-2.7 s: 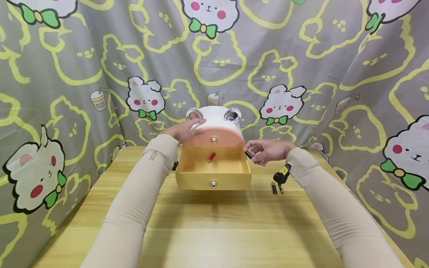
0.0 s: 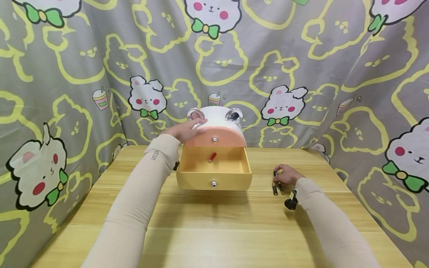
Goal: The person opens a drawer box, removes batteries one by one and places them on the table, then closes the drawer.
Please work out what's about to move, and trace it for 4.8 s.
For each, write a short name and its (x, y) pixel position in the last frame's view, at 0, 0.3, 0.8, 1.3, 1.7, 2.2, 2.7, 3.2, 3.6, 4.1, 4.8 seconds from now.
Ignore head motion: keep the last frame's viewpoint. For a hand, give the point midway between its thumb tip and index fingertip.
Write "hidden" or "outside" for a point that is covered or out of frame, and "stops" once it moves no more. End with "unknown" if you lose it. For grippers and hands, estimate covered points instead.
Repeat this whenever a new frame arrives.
right hand: (275, 177) (276, 178) (275, 178) (276, 173) (271, 164) (261, 154) (249, 148) (239, 147) (232, 150) (226, 155) (217, 157)

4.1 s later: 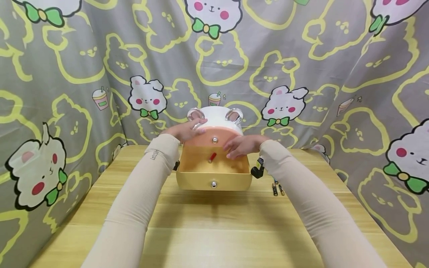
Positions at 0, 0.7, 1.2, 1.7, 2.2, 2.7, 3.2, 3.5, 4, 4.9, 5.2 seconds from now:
red battery: (212, 157) (212, 157) (212, 157) (213, 160) (215, 162) (217, 164) (218, 167) (216, 167) (215, 161) (223, 156) (227, 155)
right hand: (226, 155) (218, 157) (211, 162) (211, 166) (215, 171) (220, 172) (219, 169) (217, 170) (216, 164) (224, 159) (228, 158)

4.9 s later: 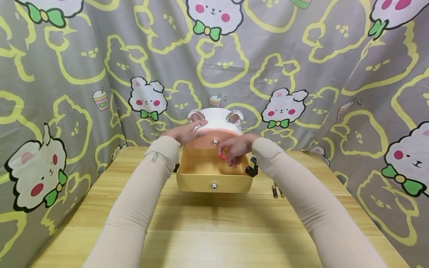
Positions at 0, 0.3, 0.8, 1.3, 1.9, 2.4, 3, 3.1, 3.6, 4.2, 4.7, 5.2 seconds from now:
red battery: (223, 158) (228, 157) (237, 156) (246, 154) (257, 156) (265, 163) (273, 169) (275, 171) (280, 177) stops
right hand: (224, 161) (228, 160) (238, 159) (245, 157) (258, 158) (268, 165) (275, 173) (276, 174) (281, 180) stops

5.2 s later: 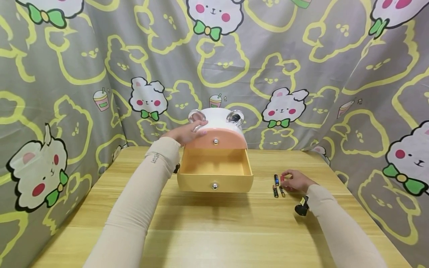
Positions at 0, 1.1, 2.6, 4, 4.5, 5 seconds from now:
yellow drawer: (216, 181) (216, 181) (216, 178) (215, 156) stops
right hand: (283, 181) (266, 181) (215, 183) (215, 158) (215, 160) (217, 173)

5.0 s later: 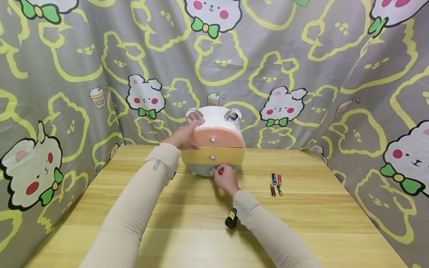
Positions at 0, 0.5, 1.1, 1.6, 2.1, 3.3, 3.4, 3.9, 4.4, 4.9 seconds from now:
gray-green drawer: (208, 170) (207, 170) (206, 170) (206, 170) (206, 170) (205, 170) (205, 170) (206, 174) (206, 177) (206, 180)
right hand: (214, 172) (212, 173) (212, 171) (212, 171) (212, 172) (210, 171) (210, 171) (211, 177) (211, 181) (212, 185)

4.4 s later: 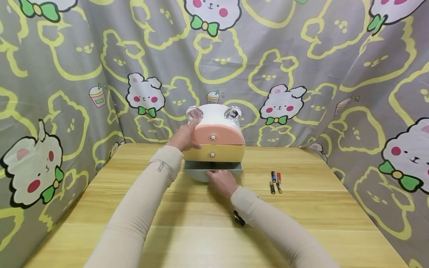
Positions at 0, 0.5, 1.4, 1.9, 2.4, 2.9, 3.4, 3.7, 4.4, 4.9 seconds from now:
gray-green drawer: (206, 175) (206, 178) (206, 184) (206, 189) stops
right hand: (211, 179) (211, 183) (213, 190) (212, 196) (212, 197) (210, 198) (210, 200) (209, 197) (212, 185) (211, 182)

